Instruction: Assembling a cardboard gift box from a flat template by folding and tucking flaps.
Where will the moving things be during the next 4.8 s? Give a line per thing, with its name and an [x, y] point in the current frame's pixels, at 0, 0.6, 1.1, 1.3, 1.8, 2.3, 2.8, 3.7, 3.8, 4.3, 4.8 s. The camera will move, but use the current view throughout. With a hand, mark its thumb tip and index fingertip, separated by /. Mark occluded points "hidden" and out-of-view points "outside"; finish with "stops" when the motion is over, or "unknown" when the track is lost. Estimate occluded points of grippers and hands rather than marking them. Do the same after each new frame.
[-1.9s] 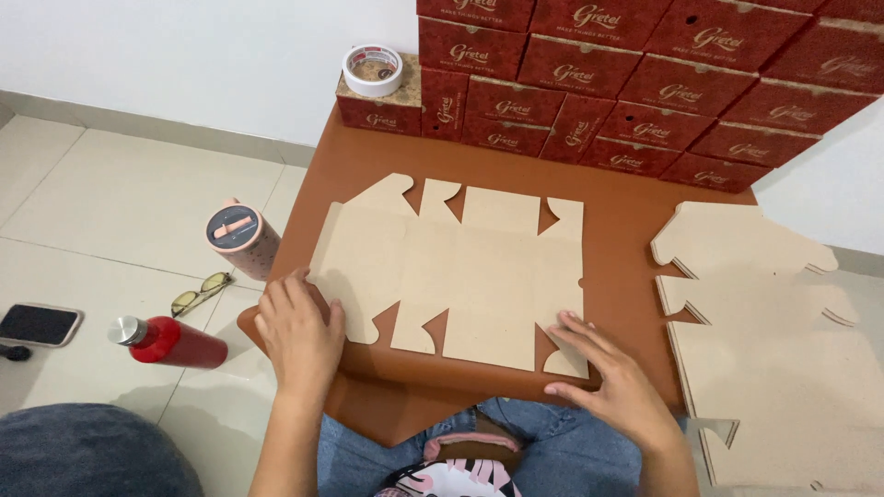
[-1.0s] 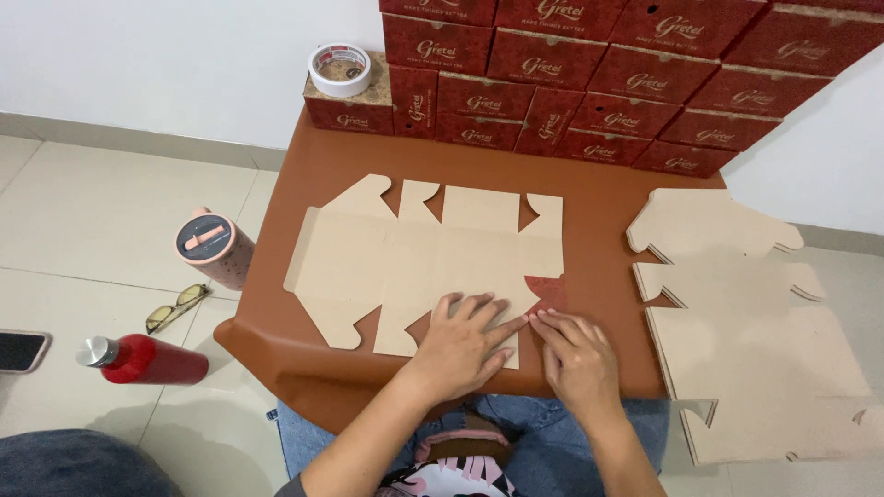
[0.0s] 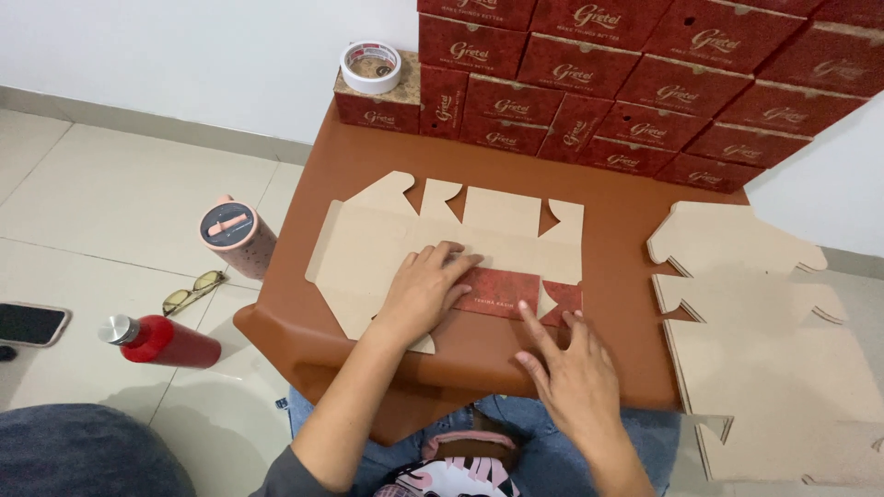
red and tan cardboard gift box template: [449, 265] [457, 256] [454, 262] [455, 262] [452, 262] [449, 260] [444, 261] [426, 271] [419, 267] [416, 284] [459, 262]
left hand: [466, 285]/[478, 257] [448, 289]/[466, 275] [423, 321]/[419, 299] [424, 297]/[417, 256] [419, 298]/[423, 278] [391, 336]/[387, 288] [359, 312]/[360, 264] [378, 377]/[378, 369] [400, 383]/[394, 388] [292, 348]/[336, 301] [398, 344]/[429, 294]
right hand: [518, 353]/[522, 305] [453, 344]/[456, 302] [476, 352]/[480, 316] [462, 359]/[456, 319] [422, 345]/[414, 310] [458, 347]/[452, 310] [432, 348]/[436, 298] [417, 382]/[419, 342] [424, 384]/[420, 342] [468, 378]/[445, 357] [661, 323]/[653, 272]

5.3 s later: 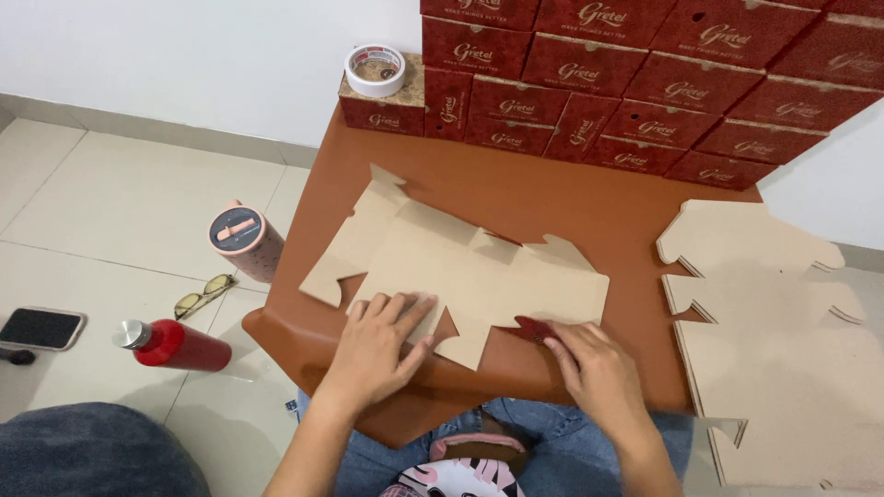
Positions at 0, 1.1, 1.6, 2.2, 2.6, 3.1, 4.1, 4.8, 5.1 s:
red and tan cardboard gift box template: [453, 273] [453, 280] [453, 279] [457, 286] [459, 279] [470, 272] [471, 273] [475, 273] [453, 279]
left hand: [428, 338]/[428, 296] [461, 396]/[482, 311] [474, 331]/[480, 302] [471, 300]/[475, 244] [434, 385]/[431, 294] [404, 296]/[405, 260] [343, 328]/[354, 316] [340, 294]/[343, 286] [273, 291]/[276, 265]
right hand: [552, 343]/[551, 325] [575, 340]/[580, 321] [510, 347]/[515, 327] [481, 354]/[479, 315] [496, 348]/[493, 311] [477, 326]/[496, 288] [400, 346]/[390, 307] [359, 344]/[347, 308] [391, 389]/[382, 374]

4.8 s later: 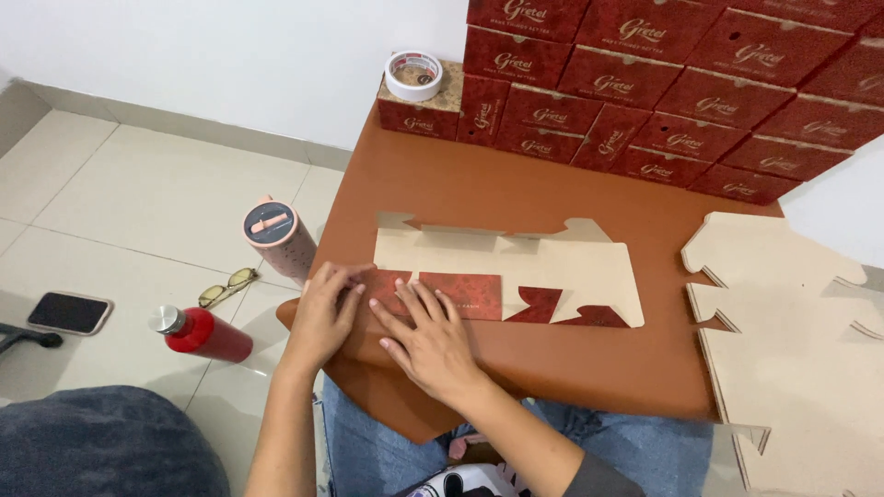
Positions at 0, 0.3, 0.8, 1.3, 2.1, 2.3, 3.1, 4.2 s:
red and tan cardboard gift box template: [500, 276] [480, 281] [479, 289] [507, 257] [505, 255] [500, 249] [495, 249] [491, 261]
left hand: [367, 290]/[370, 283] [304, 284]/[308, 258] [413, 351]/[453, 299] [516, 297]/[516, 277] [521, 298]/[514, 301] [521, 300]/[518, 303] [541, 315]/[544, 312] [503, 341]/[492, 322]
right hand: [383, 340]/[373, 305] [416, 387]/[407, 371] [576, 390]/[558, 383] [633, 365]/[616, 342] [570, 334]/[570, 324] [562, 328]/[554, 325] [624, 281]/[621, 274] [577, 334]/[569, 323]

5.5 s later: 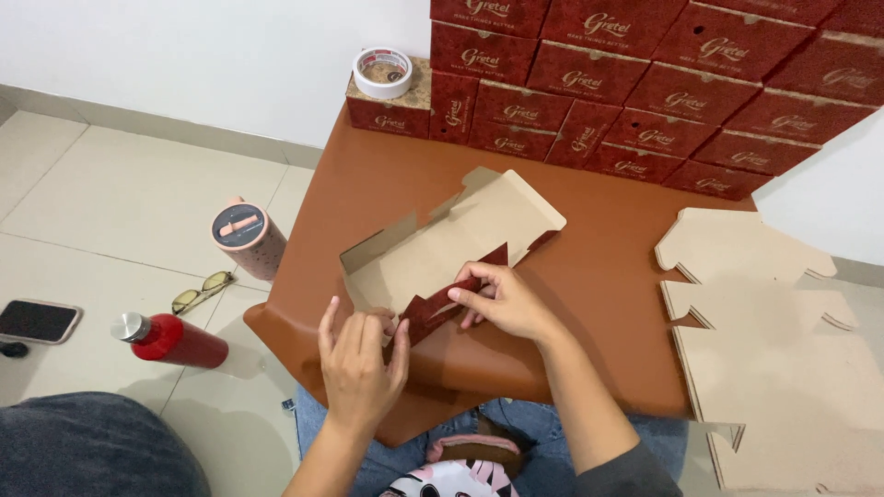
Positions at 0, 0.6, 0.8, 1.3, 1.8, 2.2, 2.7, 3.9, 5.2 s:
red and tan cardboard gift box template: [445, 254] [450, 249] [450, 250] [452, 245] [451, 234] [448, 257] [439, 252] [441, 259] [471, 254]
left hand: [397, 321]/[391, 323] [418, 318]/[415, 306] [416, 315]/[412, 314] [419, 309]/[414, 318] [429, 319]/[424, 317] [426, 349]/[442, 327] [404, 303]/[409, 296] [448, 324]/[451, 295] [428, 335]/[440, 325]
right hand: [453, 298]/[459, 298] [466, 308]/[459, 286] [518, 285]/[516, 262] [482, 289]/[485, 285] [470, 308]/[458, 299] [534, 287]/[505, 272] [470, 342]/[472, 340] [465, 342]/[467, 334] [546, 296]/[531, 294]

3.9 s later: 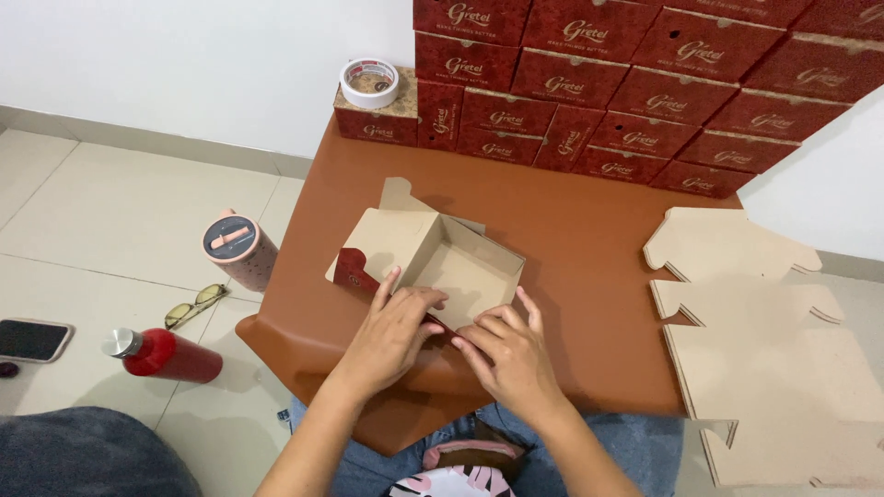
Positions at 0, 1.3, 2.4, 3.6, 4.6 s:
red and tan cardboard gift box template: [431, 262] [461, 256] [471, 250] [477, 261] [487, 246]
left hand: [441, 326]/[442, 298] [421, 338]/[433, 327] [459, 320]/[461, 314] [430, 296]/[423, 263] [445, 193]/[430, 178]
right hand: [457, 343]/[460, 335] [537, 295]/[522, 294] [493, 301]/[479, 305] [538, 258]/[533, 237] [544, 202]/[543, 183]

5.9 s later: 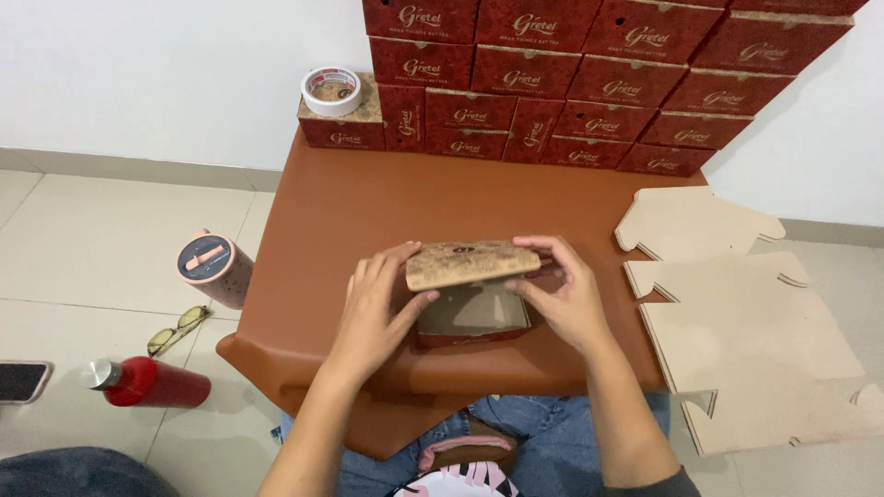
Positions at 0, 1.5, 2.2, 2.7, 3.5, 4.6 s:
red and tan cardboard gift box template: [471, 287] [464, 279] [466, 275] [547, 123] outside outside
left hand: [435, 297]/[420, 247] [439, 327]/[451, 295] [441, 326]/[451, 286] [480, 170]/[473, 108] outside [479, 146]/[474, 108]
right hand: [501, 285]/[514, 240] [510, 317]/[498, 296] [497, 326]/[491, 288] [580, 197]/[605, 147] outside [540, 155]/[562, 110]

